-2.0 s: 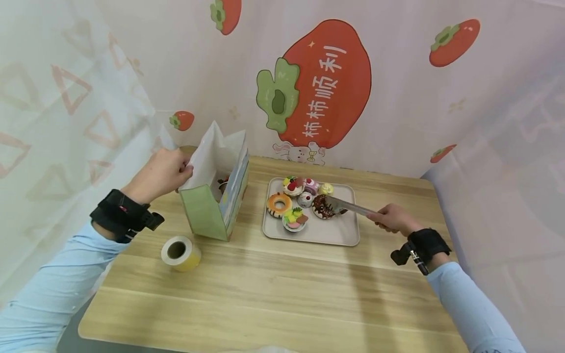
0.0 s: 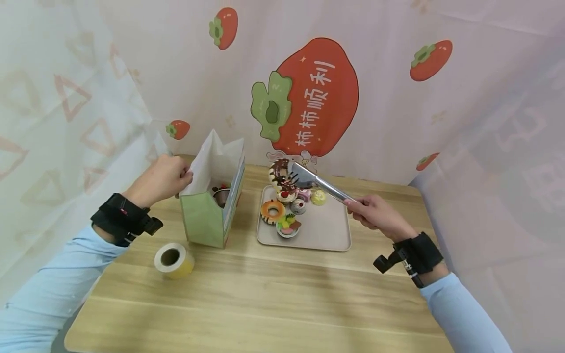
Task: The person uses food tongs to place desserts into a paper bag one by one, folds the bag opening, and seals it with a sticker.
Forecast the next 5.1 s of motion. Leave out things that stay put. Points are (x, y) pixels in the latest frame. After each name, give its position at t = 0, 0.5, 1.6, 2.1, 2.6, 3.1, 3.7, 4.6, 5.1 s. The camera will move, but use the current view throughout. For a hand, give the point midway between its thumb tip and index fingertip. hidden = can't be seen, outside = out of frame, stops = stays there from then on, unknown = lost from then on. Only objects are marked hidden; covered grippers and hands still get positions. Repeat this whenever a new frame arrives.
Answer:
metal food tongs: (324, 186) (290, 167) (255, 165) (225, 185) (211, 181) (227, 167) (272, 146) (343, 199) (342, 203)
chocolate glazed donut: (283, 175) (243, 159) (219, 176) (215, 192) (216, 198) stops
right hand: (345, 211) (311, 192) (276, 179) (238, 186) (220, 178) (239, 170) (288, 156) (356, 214) (352, 217)

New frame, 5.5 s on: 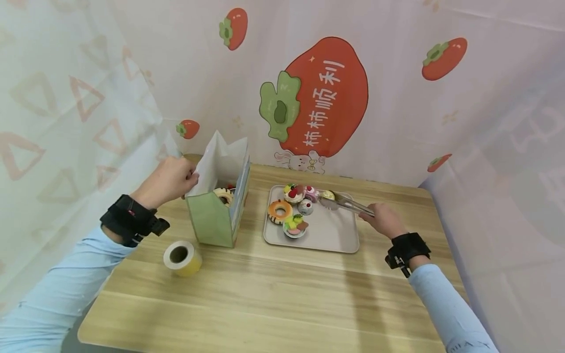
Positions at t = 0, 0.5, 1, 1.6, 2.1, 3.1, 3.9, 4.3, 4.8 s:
metal food tongs: (349, 203) (358, 196) (348, 179) (302, 161) (269, 159) (244, 167) (283, 151) (318, 178) (333, 231)
small yellow cake: (328, 198) (333, 185) (313, 164) (262, 150) (233, 159) (237, 181) stops
right hand: (362, 219) (374, 213) (365, 200) (323, 180) (287, 169) (252, 168) (299, 161) (340, 198) (351, 247)

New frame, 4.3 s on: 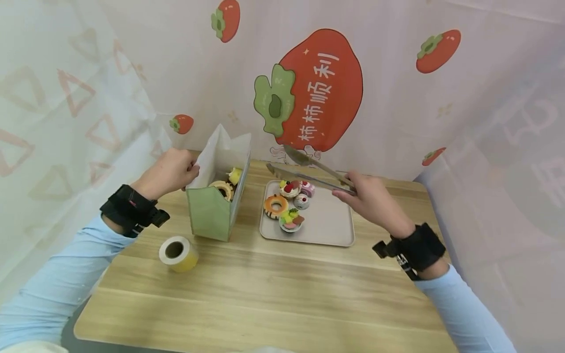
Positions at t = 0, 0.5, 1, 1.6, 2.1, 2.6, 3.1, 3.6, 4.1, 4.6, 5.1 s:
metal food tongs: (313, 173) (329, 225) (325, 233) (315, 233) (320, 235) (331, 233) (330, 209) (307, 165) (268, 154) (253, 164) (236, 188)
cupcake with green, yellow and pink toppings: (291, 221) (291, 221) (291, 221) (291, 221) (291, 222) (301, 215) (297, 191) (267, 147) (223, 144) (212, 166) hidden
right hand: (336, 192) (346, 241) (340, 248) (328, 246) (334, 253) (343, 252) (346, 230) (327, 188) (287, 166) (274, 173) (247, 189)

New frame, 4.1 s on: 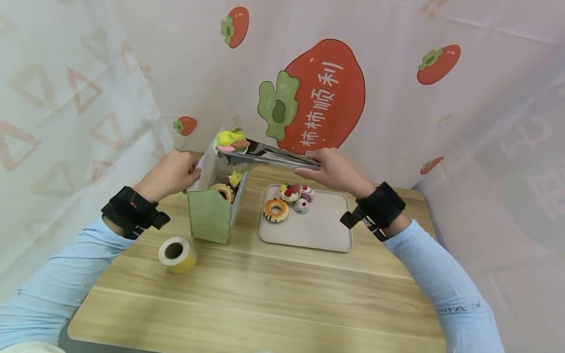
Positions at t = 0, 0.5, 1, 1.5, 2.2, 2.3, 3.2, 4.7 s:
metal food tongs: (274, 158) (259, 167) (241, 190) (235, 190) (269, 163) (280, 159) (325, 211) (337, 208)
cupcake with green, yellow and pink toppings: (231, 147) (221, 168) hidden hidden hidden hidden hidden hidden
right hand: (292, 170) (279, 177) (251, 191) (244, 191) (289, 171) (301, 172) (339, 227) (353, 227)

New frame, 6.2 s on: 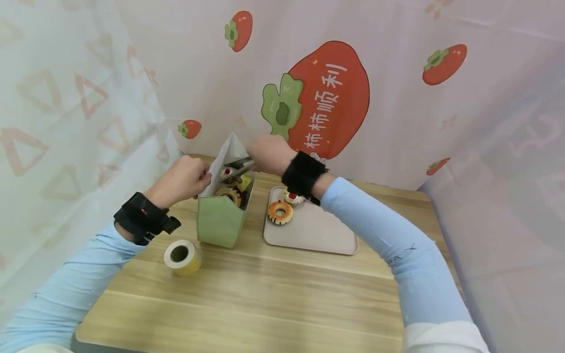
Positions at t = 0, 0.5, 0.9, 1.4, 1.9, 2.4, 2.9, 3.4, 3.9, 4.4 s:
metal food tongs: (240, 166) (233, 166) (268, 158) (322, 167) (339, 199) (333, 197) (335, 200) (350, 200) (342, 173) (289, 159)
small pink cake: hidden hidden (311, 194) (311, 194) (311, 194) (311, 194) (313, 196) (326, 192) (308, 160) (250, 149)
right hand: (252, 167) (247, 167) (284, 167) (342, 186) (355, 207) (346, 204) (348, 209) (369, 215) (368, 195) (307, 167)

